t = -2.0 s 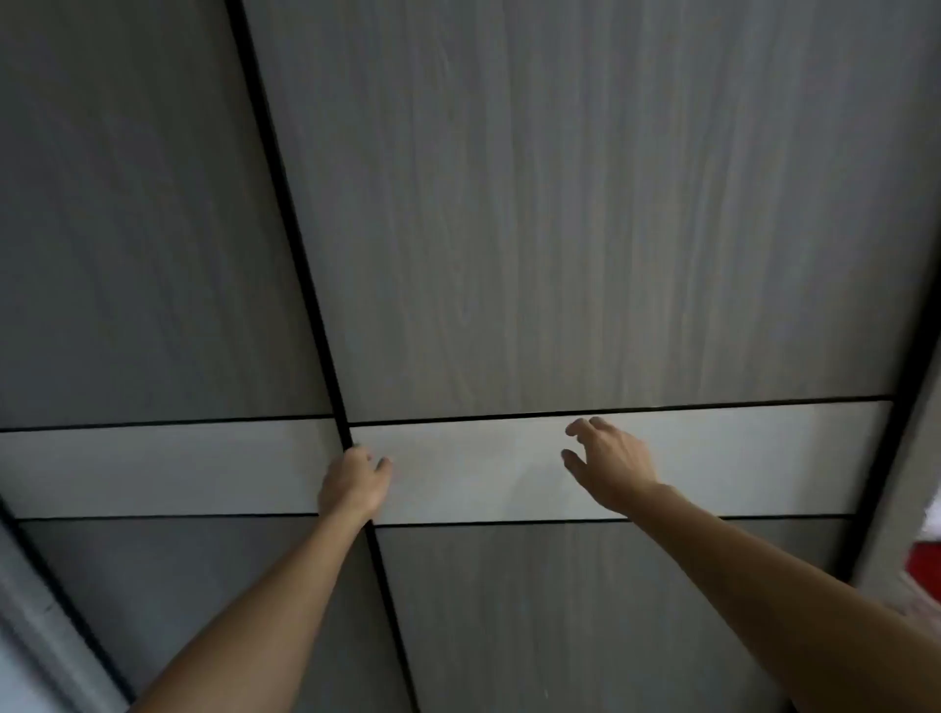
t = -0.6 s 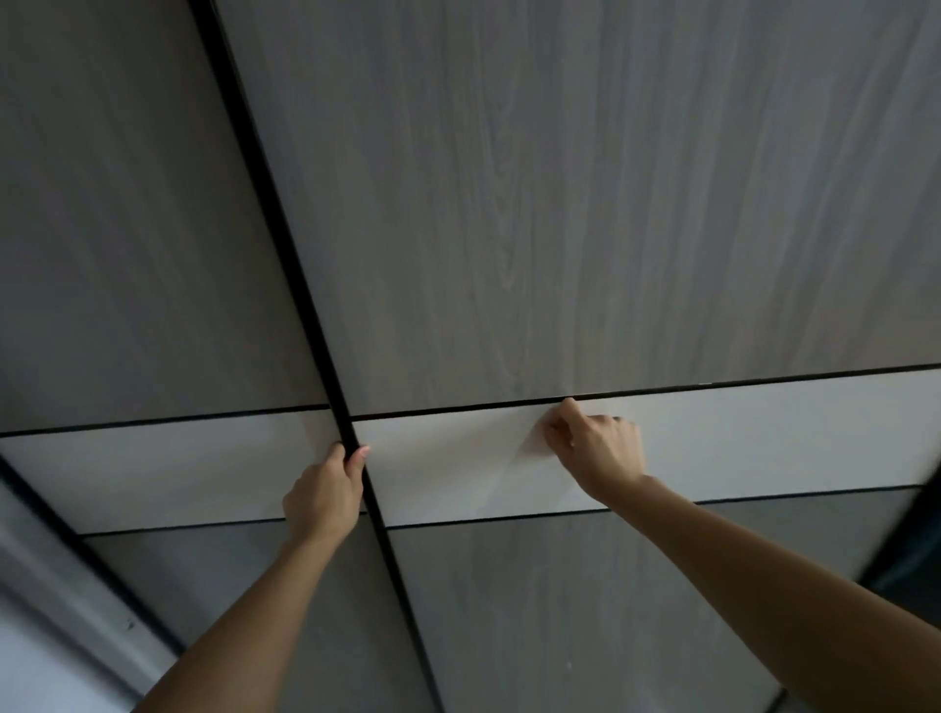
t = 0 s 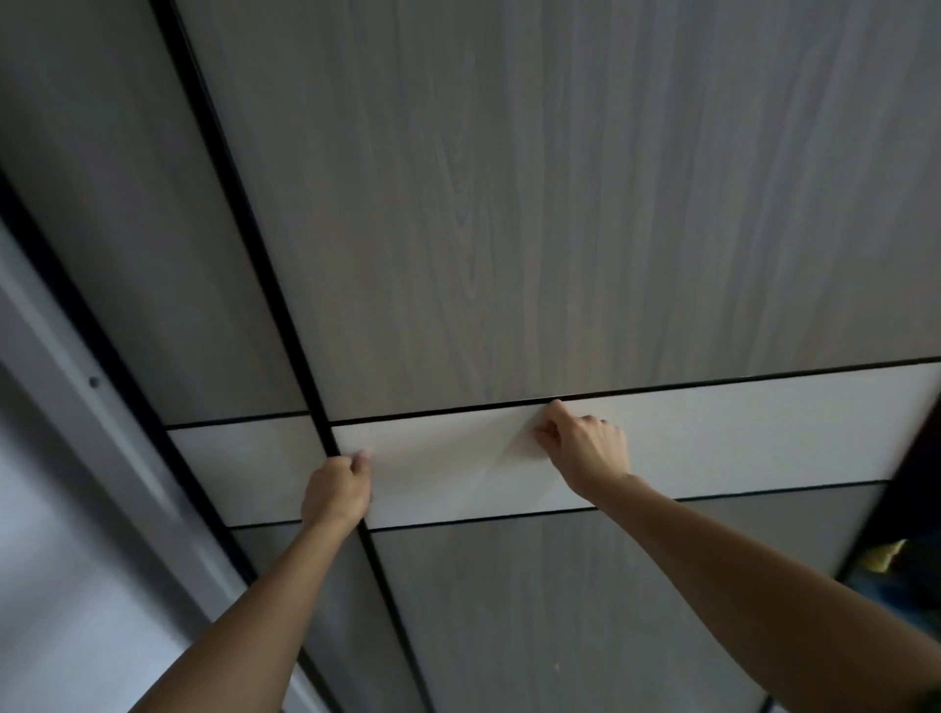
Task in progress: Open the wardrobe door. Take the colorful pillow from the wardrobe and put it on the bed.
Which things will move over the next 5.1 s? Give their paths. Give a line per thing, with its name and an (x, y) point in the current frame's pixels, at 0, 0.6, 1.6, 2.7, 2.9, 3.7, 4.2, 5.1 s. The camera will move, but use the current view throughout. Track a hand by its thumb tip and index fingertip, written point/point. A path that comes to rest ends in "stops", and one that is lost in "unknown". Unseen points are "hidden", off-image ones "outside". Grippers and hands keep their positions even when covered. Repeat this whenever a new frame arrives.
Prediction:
gray sliding wardrobe door: (588, 338) (531, 353) (400, 549) stops
colorful patterned pillow: hidden hidden (819, 585) (819, 585) (819, 585) (812, 581) (814, 590) (898, 611)
left hand: (364, 450)/(364, 480) (428, 493)/(422, 504) (934, 618)/(914, 616) (747, 580)/(726, 564) (745, 575)/(719, 559) (725, 555)/(723, 553) (765, 584)/(745, 573) unknown
right hand: (539, 430)/(555, 428) (590, 441)/(609, 447) outside (814, 583)/(811, 556) (794, 571)/(798, 539) (801, 542)/(803, 545) (799, 584)/(799, 570) (869, 584)/(886, 584)

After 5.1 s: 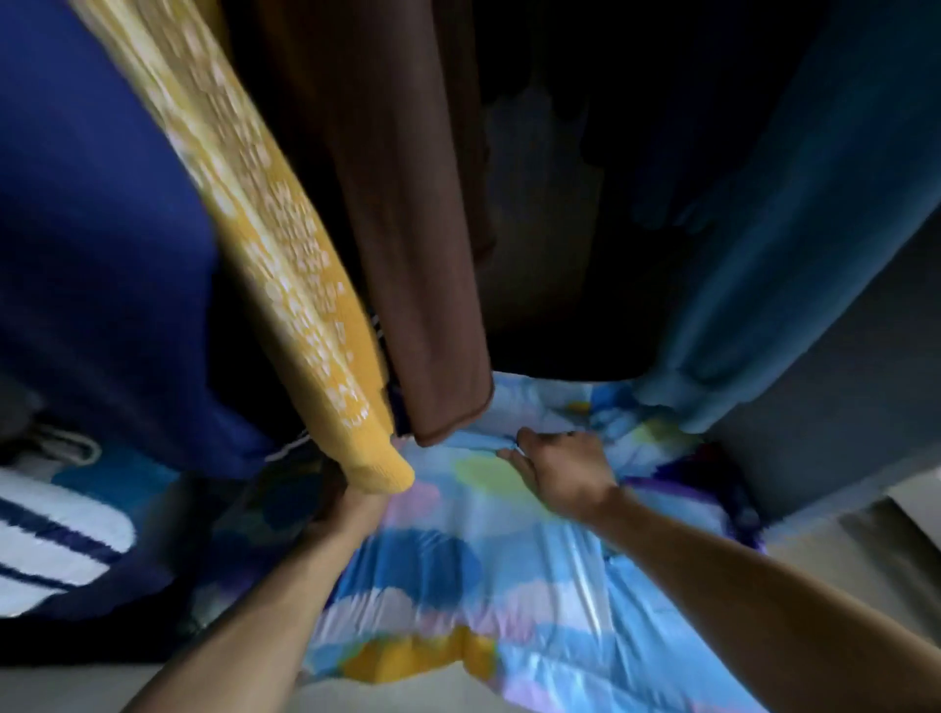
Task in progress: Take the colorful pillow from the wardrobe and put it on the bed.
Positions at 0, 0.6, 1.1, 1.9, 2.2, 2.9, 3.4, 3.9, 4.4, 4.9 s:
colorful patterned pillow: (485, 529) outside hidden hidden hidden hidden outside outside outside outside
right hand: (509, 457)/(536, 452) (616, 670)/(677, 686) unknown

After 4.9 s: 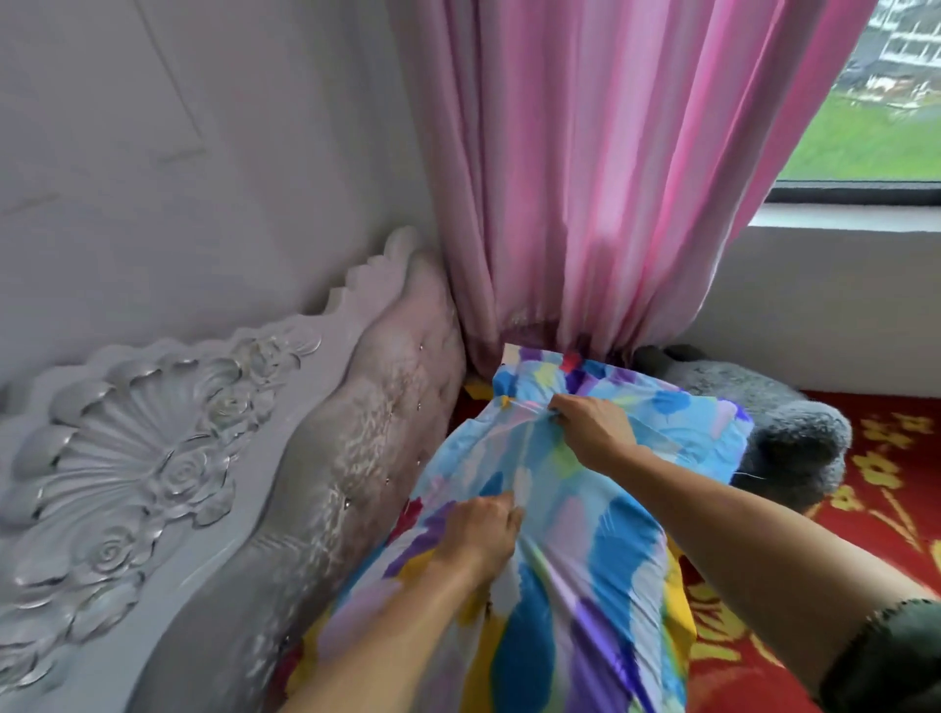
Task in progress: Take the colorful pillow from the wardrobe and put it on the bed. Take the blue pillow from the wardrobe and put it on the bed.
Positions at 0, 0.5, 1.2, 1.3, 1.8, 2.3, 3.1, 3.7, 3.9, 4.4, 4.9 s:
colorful patterned pillow: (537, 522) (496, 482) (491, 506) (490, 507) (503, 502) stops
left hand: (520, 503)/(507, 512) (494, 478)/(489, 474) (488, 553)/(482, 533) (490, 562)/(487, 539) (478, 586)/(474, 582) (528, 615)/(517, 613) outside outside unknown
right hand: (558, 417)/(552, 414) (516, 410)/(506, 405) (512, 495)/(514, 466) (516, 500)/(520, 471) (563, 555)/(574, 530) (622, 556)/(629, 538) outside outside outside unknown

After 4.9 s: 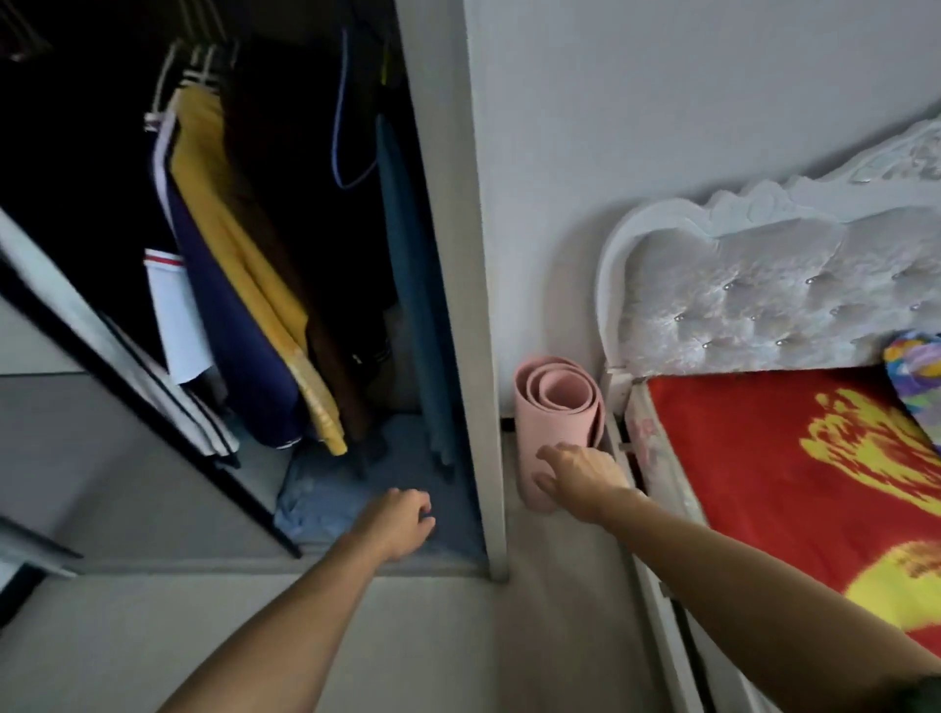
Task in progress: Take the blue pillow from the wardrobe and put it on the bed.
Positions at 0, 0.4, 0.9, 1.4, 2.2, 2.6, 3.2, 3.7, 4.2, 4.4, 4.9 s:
plain blue pillow: (375, 485) (375, 485) (375, 485) (375, 485) (374, 480) (365, 483) (363, 498) (352, 500) (333, 502) (314, 492) (214, 521)
left hand: (434, 517)/(429, 512) (242, 561)/(244, 561) (298, 525)/(299, 524) (352, 489)/(351, 479) (365, 468)/(365, 468) (353, 462)/(353, 464) (363, 479)/(359, 479) (350, 491)/(341, 492) (329, 493)/(323, 497) (307, 490)/(301, 493) (243, 472)/(243, 475)
right hand: (536, 470)/(540, 455) (353, 523)/(370, 513) (371, 511)/(385, 504) (408, 481)/(418, 465) (417, 468)/(419, 467) (413, 460)/(414, 460) (402, 476)/(405, 475) (385, 475)/(392, 478) (351, 502)/(371, 504) (336, 498)/(355, 504) (256, 495)/(276, 506)

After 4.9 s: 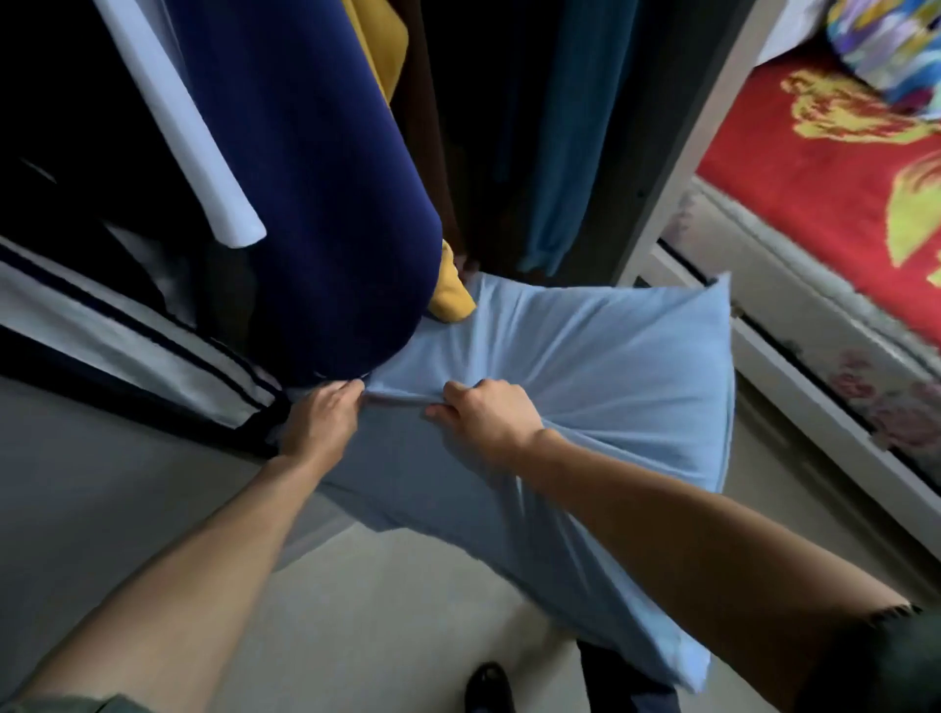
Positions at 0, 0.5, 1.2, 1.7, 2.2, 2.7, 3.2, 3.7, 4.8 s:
plain blue pillow: (515, 434) (632, 624) outside outside outside outside outside (805, 105) (819, 106)
left hand: (344, 403)/(348, 407) (498, 431)/(501, 444) outside outside outside outside (870, 1)/outside (811, 105)/(790, 99) (850, 18)/(823, 27)
right hand: (426, 406)/(457, 407) (624, 498)/(677, 514) outside outside outside outside outside (839, 87)/(834, 86) outside

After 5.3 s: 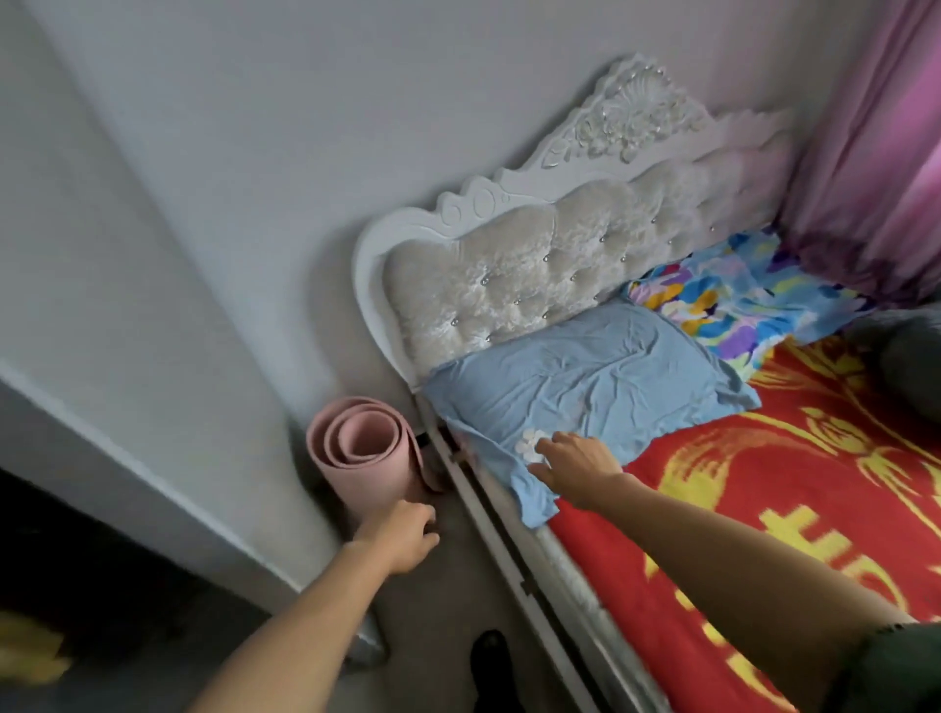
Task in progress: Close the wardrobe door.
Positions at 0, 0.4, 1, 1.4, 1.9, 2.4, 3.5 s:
left hand: (437, 532)/(431, 521) outside unknown
right hand: (532, 460)/(544, 450) (263, 625)/(286, 588) outside outside outside outside outside

